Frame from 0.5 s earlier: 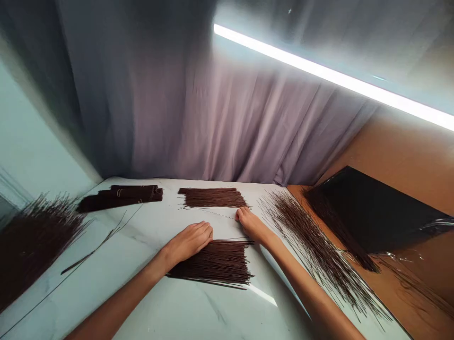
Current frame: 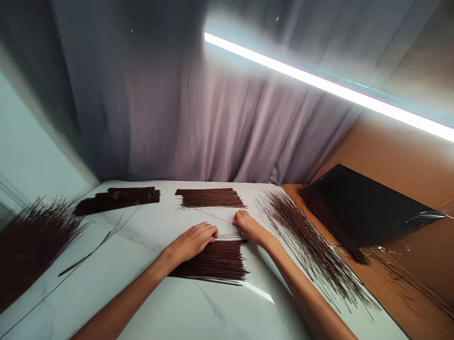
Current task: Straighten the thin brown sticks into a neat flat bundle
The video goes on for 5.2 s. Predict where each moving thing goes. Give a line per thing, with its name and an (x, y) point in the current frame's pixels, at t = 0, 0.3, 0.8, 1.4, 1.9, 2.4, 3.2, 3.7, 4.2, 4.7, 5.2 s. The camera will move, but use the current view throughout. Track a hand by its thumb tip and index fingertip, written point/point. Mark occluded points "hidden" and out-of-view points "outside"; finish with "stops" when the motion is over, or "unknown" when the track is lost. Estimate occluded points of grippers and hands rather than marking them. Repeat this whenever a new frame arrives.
thin brown stick: (215, 216) (218, 216) (232, 217) (223, 227) (221, 222) (216, 222) (214, 223) (218, 224) (218, 226) (234, 234) (232, 234)
left hand: (215, 237)/(215, 243) (218, 237)/(216, 237) (212, 235)/(211, 243) (214, 231)/(215, 238) (214, 226)/(212, 243) (212, 228)/(210, 244) (211, 230)/(213, 243) (212, 231)/(212, 247) (212, 234)/(213, 248) (221, 247)/(219, 264) (222, 243)/(219, 260)
right hand: (230, 224)/(229, 217) (231, 221)/(231, 215) (242, 224)/(242, 224) (261, 227)/(255, 228) (238, 246)/(235, 251) (233, 249)/(227, 252) (232, 250)/(226, 253) (233, 250)/(226, 254) (232, 250)/(226, 256) (230, 244)/(230, 256) (232, 266)/(230, 278)

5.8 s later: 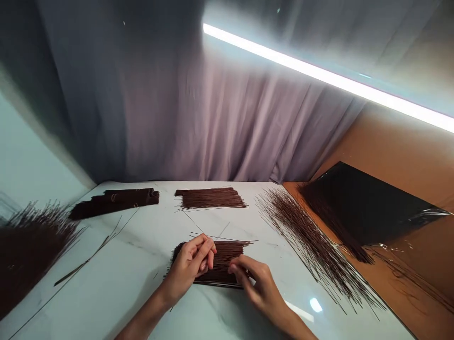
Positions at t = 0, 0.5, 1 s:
right hand: (234, 265)/(231, 276) (236, 250)/(232, 263) (240, 252)/(238, 260)

